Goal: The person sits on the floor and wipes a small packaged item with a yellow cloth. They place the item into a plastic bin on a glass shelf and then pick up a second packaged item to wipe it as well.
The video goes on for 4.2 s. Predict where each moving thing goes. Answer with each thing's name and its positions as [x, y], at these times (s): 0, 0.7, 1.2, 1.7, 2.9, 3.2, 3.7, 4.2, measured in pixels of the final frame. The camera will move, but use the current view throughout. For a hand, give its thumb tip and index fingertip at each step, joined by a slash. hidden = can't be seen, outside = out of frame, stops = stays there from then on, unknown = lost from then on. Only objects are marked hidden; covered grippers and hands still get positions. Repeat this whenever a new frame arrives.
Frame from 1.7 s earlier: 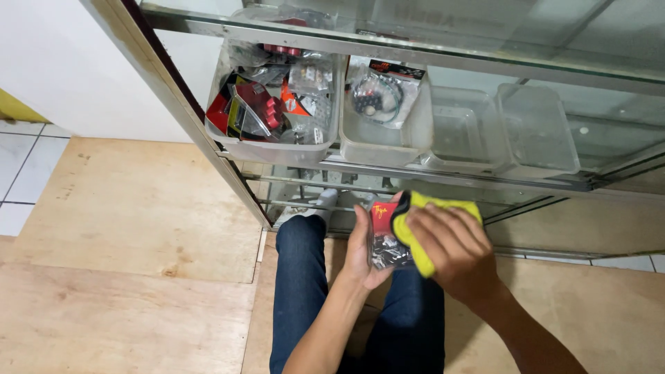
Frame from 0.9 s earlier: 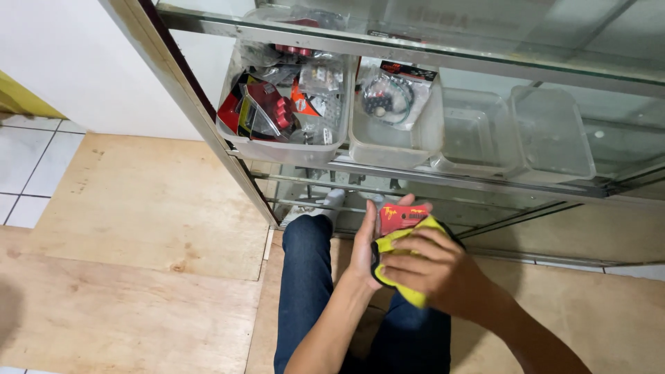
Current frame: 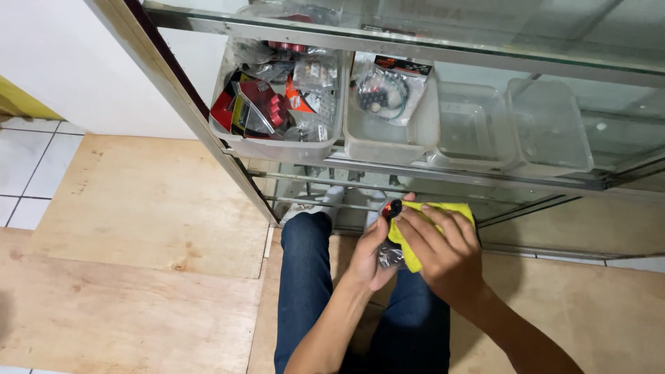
small packet of metal parts with red label: [392, 243] [396, 235] [394, 234] [393, 214] [389, 225] [379, 217] [375, 241] [383, 231]
yellow cloth with black trim: [424, 229] [432, 220] [433, 217] [401, 254] [429, 220] [396, 260] [400, 220] [418, 234]
left hand: [375, 216]/[409, 199] [375, 208]/[409, 193] [375, 206]/[409, 192] [360, 199]/[395, 184] [358, 205]/[392, 188] [348, 203]/[381, 185] [358, 204]/[396, 196] [360, 204]/[397, 195]
right hand: [413, 236]/[402, 216] [423, 230]/[417, 211] [419, 232]/[412, 216] [394, 274]/[379, 260] [428, 228]/[422, 204] [403, 277]/[388, 242] [394, 245]/[382, 213] [416, 248]/[405, 218]

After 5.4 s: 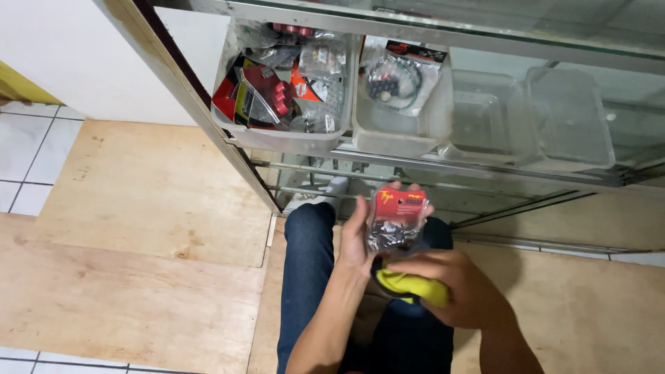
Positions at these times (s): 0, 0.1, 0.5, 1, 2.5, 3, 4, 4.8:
small packet of metal parts with red label: [396, 219] [392, 216] [390, 212] [377, 220] [389, 214] [380, 235] [393, 219] [384, 217]
yellow cloth with black trim: [412, 284] [432, 260] [398, 262] [402, 234] [384, 254] [400, 234] [396, 269] [397, 242]
left hand: [357, 195]/[399, 182] [357, 199]/[401, 183] [360, 198]/[390, 176] [360, 203]/[381, 178] [356, 204]/[386, 188] [365, 205]/[394, 196] [371, 210]/[392, 190] [369, 209]/[384, 189]
right hand: [416, 290]/[393, 263] [436, 270]/[418, 238] [401, 273]/[379, 250] [415, 252]/[400, 211] [385, 260]/[375, 238] [407, 249]/[399, 215] [407, 275]/[392, 249] [405, 251]/[399, 227]

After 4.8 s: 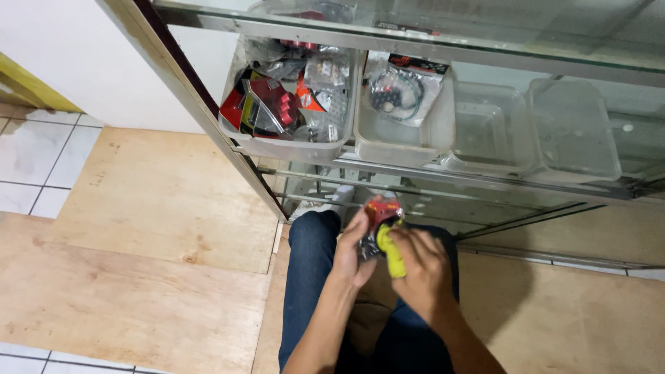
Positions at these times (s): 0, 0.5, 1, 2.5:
small packet of metal parts with red label: [378, 223] [389, 233] [390, 235] [388, 251]
yellow cloth with black trim: [392, 248] [414, 220] [418, 291] [412, 313]
left hand: [363, 215]/[379, 195] [358, 217]/[388, 198] [353, 215]/[391, 204] [394, 267]/[372, 224]
right hand: [399, 257]/[393, 233] [416, 240]/[422, 198] [411, 293]/[392, 255] [395, 326]/[409, 283]

